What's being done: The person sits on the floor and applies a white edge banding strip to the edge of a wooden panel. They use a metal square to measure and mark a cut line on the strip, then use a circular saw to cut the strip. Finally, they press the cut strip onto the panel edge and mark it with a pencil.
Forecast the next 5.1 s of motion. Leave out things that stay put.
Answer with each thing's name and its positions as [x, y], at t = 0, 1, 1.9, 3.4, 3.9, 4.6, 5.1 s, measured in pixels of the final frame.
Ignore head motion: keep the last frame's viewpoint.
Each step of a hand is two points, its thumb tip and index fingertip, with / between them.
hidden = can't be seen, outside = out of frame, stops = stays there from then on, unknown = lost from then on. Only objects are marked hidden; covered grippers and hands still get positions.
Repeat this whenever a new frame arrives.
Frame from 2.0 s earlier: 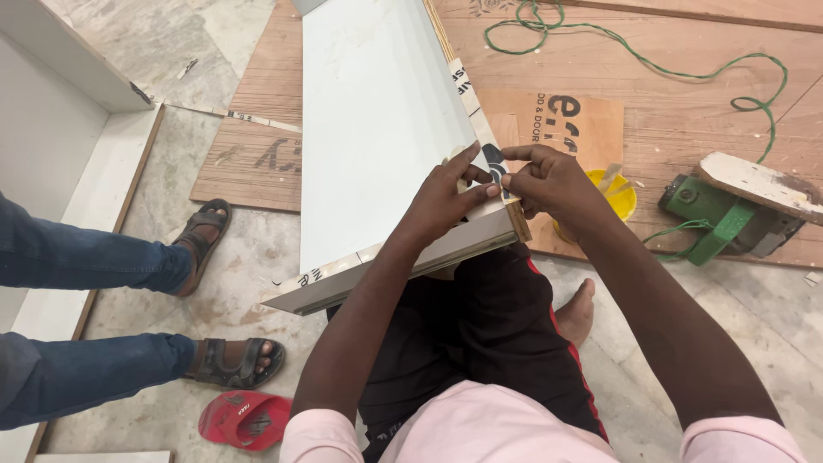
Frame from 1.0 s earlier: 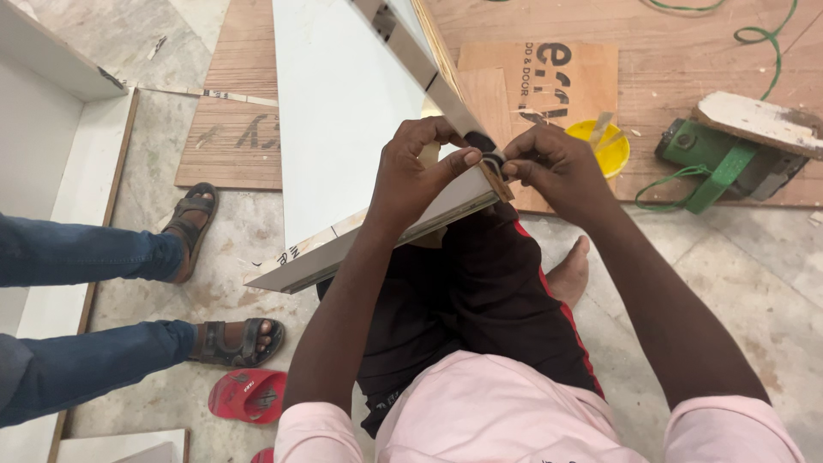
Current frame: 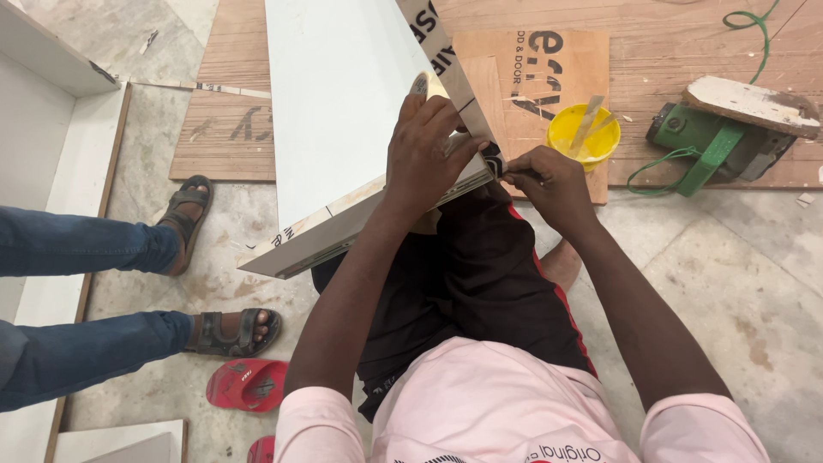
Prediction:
white edge banding strip with printed film: [447, 71] [445, 70] [459, 64] [471, 69] [468, 71] [443, 89] [438, 97]
thin masking tape roll: [431, 93] [431, 97] [434, 97] [428, 107] [412, 116] [429, 130] [423, 133]
left hand: [486, 141]/[472, 123] [483, 141]/[458, 137] [486, 139]/[460, 136] [467, 139]/[457, 139] [490, 160]/[460, 124] [486, 168]/[477, 120] [485, 173]/[474, 124]
right hand: [508, 178]/[510, 167] [510, 182]/[511, 172] [509, 180]/[514, 170] [507, 179]/[513, 173] [507, 181]/[513, 173] [536, 177]/[530, 170] [498, 196]/[504, 177]

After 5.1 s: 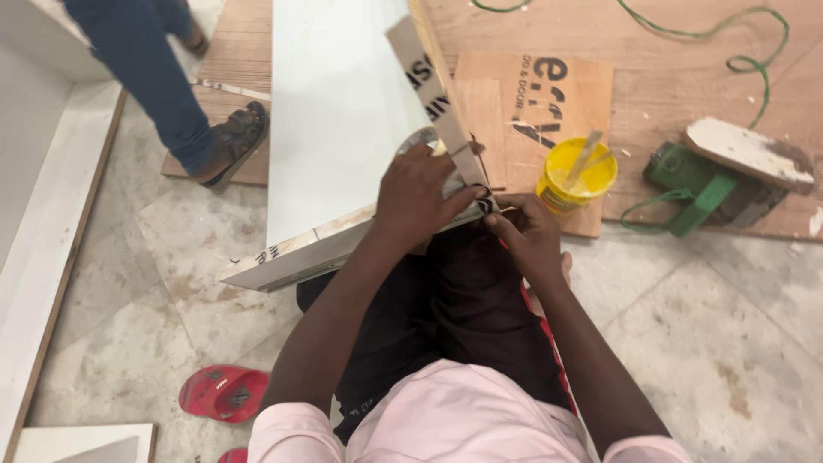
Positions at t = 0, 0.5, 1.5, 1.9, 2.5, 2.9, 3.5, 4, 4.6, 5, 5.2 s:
white laminated plywood drawer: [350, 129] [335, 133] [323, 129] [285, 106] [240, 157] [207, 141] [212, 151] [193, 168] [193, 163] [204, 160] [200, 154]
white edge banding strip with printed film: [440, 113] [443, 128] [264, 190] [137, 253] [105, 270] [67, 287] [58, 278] [15, 278] [17, 240] outside [23, 219]
thin masking tape roll: [422, 147] [401, 164] [297, 191] [210, 214] hidden hidden hidden hidden hidden hidden hidden
left hand: [480, 193]/[473, 144] [468, 201]/[453, 170] [353, 246]/[341, 216] [262, 268]/[235, 234] [195, 265]/[158, 238] [129, 279]/[100, 251] [83, 275]/[91, 251] [88, 267]/[89, 254] [78, 250]/[94, 238] [97, 244]/[104, 232] [103, 230]/[109, 218]
right hand: [489, 216]/[497, 198] [463, 225]/[474, 180] [396, 202]/[386, 205] [310, 211]/[308, 213] [252, 206]/[270, 215] [190, 209]/[224, 213] [199, 204]/[225, 210] [236, 282]/[199, 213] [326, 259]/[313, 219] [348, 228]/[345, 204] [347, 217]/[342, 196]

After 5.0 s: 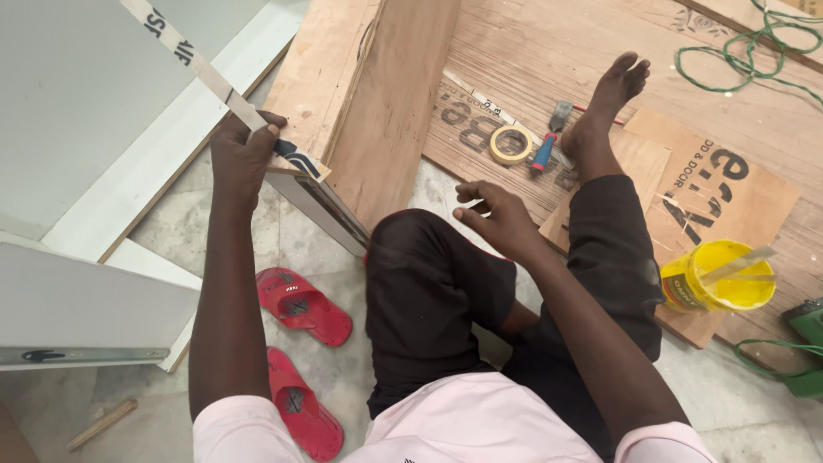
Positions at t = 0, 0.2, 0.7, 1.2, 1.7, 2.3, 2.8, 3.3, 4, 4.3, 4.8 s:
white laminated plywood drawer: [366, 103] [367, 98] [368, 96] [432, 111] [441, 109] [463, 100] [469, 111] [407, 188] stops
white edge banding strip with printed film: [221, 87] [241, 86] [284, 89] [363, 99] [451, 131] [478, 153] [441, 108] [569, 161] [594, 181] [574, 193] [571, 234]
thin masking tape roll: hidden hidden hidden hidden hidden hidden [475, 73] [617, 148] [618, 213] [594, 224] [582, 274]
yellow glue bucket with stick: [720, 277] [720, 277] [720, 277] [720, 277] [720, 277] [720, 277] [720, 277] [720, 277] [701, 250] [803, 354] outside
left hand: [272, 128]/[280, 122] [282, 119]/[289, 113] [307, 108]/[317, 105] [395, 132]/[404, 130] [465, 176]/[455, 176] [505, 187]/[505, 186] [494, 118]/[498, 120] [617, 175]/[625, 182] [616, 188]/[620, 193] [593, 199]/[598, 204] [587, 259]/[592, 257]
right hand: [455, 213]/[461, 192] [459, 204]/[463, 184] [426, 99]/[423, 99] [453, 116]/[454, 126] [499, 154]/[487, 162] [525, 167]/[509, 172] [496, 179]/[491, 191] [566, 250]/[563, 246] [718, 294]/[713, 299] outside outside

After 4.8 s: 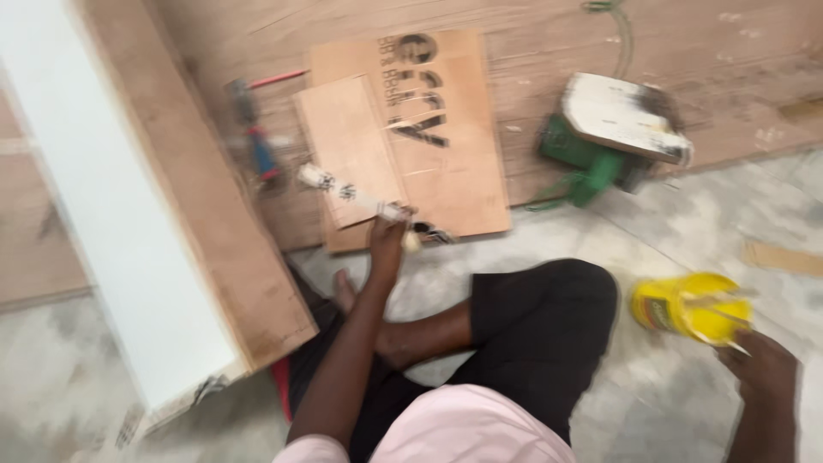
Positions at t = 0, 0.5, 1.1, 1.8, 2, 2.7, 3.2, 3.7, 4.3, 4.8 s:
white edge banding strip with printed film: [373, 206] [372, 206] [422, 187] [497, 175] [515, 181] [522, 181] [428, 176] [435, 190] [514, 157] [453, 143]
thin masking tape roll: [411, 238] [416, 235] [445, 260] [364, 239] [364, 242] [376, 249] [315, 260] stops
yellow glue bucket with stick: [692, 309] [706, 343] stops
small plain plywood rectangle: [350, 148] [350, 148] [350, 148] [350, 148] [350, 148] [350, 148] [373, 169] [403, 179] [418, 162] [420, 156]
left hand: [404, 217]/[406, 208] [394, 204]/[405, 203] [457, 235]/[450, 214] [350, 236]/[347, 221] [352, 237]/[351, 223] [359, 240]/[362, 227] [385, 236]/[352, 209] [419, 264]/[389, 217] [417, 240]/[397, 203] [424, 229]/[403, 188]
right hand: [734, 322]/[724, 318] outside [458, 249]/[466, 237] [508, 218]/[516, 219] [516, 216]/[522, 220] [529, 218]/[534, 219] [454, 212]/[451, 207] [470, 227]/[472, 220] [516, 208]/[521, 206] [470, 190]/[470, 186]

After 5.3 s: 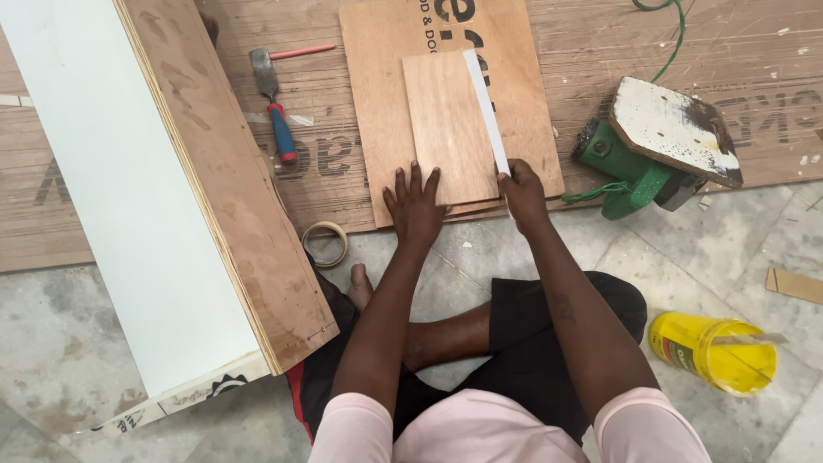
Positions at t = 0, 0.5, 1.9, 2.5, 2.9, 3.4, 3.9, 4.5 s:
white edge banding strip with printed film: [490, 126] [426, 150] [500, 194] [561, 192] [557, 186] [568, 189] [584, 187] [551, 197]
left hand: [449, 210]/[435, 169] [459, 158]/[466, 153] [473, 222]/[476, 212] [487, 245]/[496, 247] [475, 252]/[484, 256] [446, 238]/[445, 230] [448, 239]/[453, 223] [427, 222]/[427, 216]
right hand: [499, 174]/[497, 171] [496, 192]/[499, 159] [561, 187]/[544, 187] [615, 159]/[617, 154] [556, 190]/[552, 181] [562, 189]/[564, 177] [581, 186]/[588, 168] [583, 189]/[575, 178]

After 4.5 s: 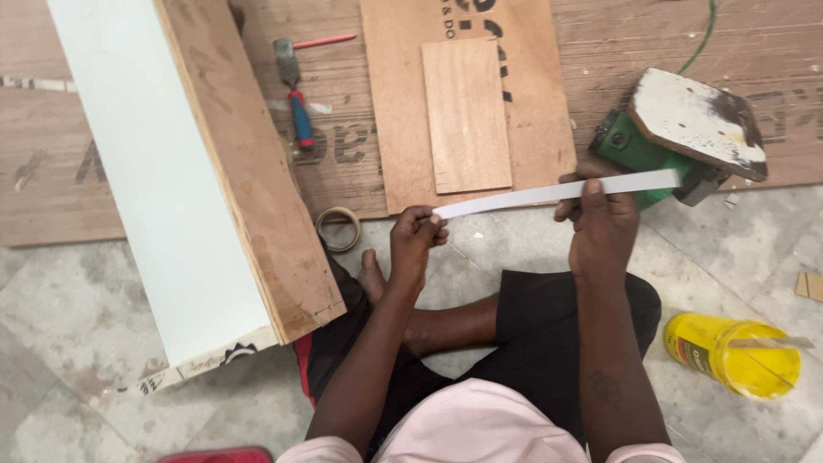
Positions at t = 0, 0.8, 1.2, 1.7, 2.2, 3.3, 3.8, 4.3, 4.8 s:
white edge banding strip with printed film: [559, 192] [607, 188] [526, 163] [460, 91] [472, 56] [476, 62] [588, 73] [620, 105] [620, 105]
left hand: [437, 216]/[437, 210] [446, 221]/[449, 225] [477, 198]/[470, 166] [433, 151]/[443, 137] [469, 153]/[468, 138] [470, 148]/[470, 141] [503, 153]/[496, 116] [518, 122]/[518, 121] [561, 84]/[569, 95]
right hand: [591, 183]/[583, 172] [576, 165]/[576, 171] [542, 147]/[537, 142] [489, 201]/[503, 167] [491, 194]/[502, 166] [486, 197]/[501, 170] [536, 174]/[545, 152] [717, 102]/[716, 88] outside/[801, 58]

